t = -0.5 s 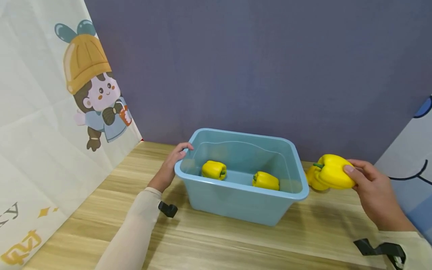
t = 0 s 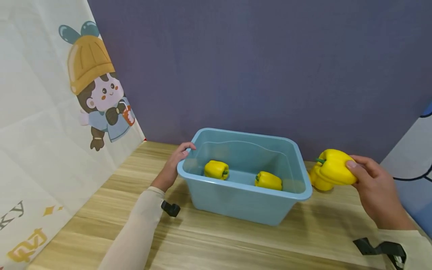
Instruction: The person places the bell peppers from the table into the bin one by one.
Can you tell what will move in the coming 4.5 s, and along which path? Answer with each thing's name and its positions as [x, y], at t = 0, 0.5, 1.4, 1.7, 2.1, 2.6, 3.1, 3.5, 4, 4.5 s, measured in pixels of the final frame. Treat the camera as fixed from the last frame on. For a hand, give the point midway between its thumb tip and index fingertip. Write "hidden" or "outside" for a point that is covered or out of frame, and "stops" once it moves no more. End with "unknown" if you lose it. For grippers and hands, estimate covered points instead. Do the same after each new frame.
yellow bell pepper: [337, 167] [335, 168] [316, 158] [310, 154] [304, 152] [301, 150] [293, 144] [287, 141] [281, 140] [274, 141]
right hand: [352, 163] [350, 163] [329, 151] [323, 147] [315, 144] [313, 139] [302, 134] [295, 131] [288, 129] [278, 130]

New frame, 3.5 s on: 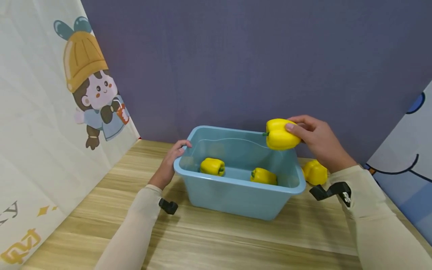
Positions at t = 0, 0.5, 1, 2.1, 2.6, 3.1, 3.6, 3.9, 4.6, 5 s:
yellow bell pepper: [283, 134] [278, 133] [271, 134] [255, 135] [252, 133] [248, 137] [249, 139] [232, 169] hidden hidden
right hand: [290, 124] [283, 122] [274, 124] [258, 125] [254, 123] [250, 128] [250, 130] [253, 127] [255, 125] [268, 122]

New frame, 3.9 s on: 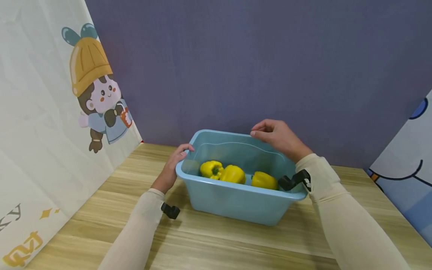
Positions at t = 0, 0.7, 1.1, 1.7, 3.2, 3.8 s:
right hand: [254, 133] [256, 132] [270, 129] [282, 131] [315, 150] [318, 164]

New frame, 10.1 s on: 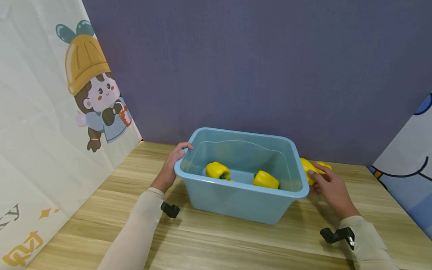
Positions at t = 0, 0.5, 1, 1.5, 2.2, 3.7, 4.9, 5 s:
yellow bell pepper: [308, 171] [311, 168] [313, 164] [314, 160] [318, 155] [313, 149] [296, 141] [294, 142]
right hand: [316, 168] [322, 165] [327, 161] [328, 158] [334, 153] [330, 147] [311, 135] [309, 134]

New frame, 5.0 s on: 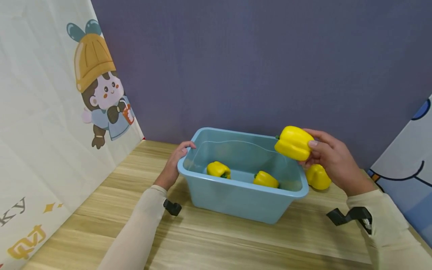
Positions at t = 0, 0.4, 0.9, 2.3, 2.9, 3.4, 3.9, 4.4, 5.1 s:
yellow bell pepper: [294, 143] [289, 150] [283, 147] [270, 152] [260, 164] [238, 173] stops
right hand: [309, 136] [301, 140] [293, 137] [275, 143] [276, 140] [281, 139] [290, 138] [299, 140] [313, 144]

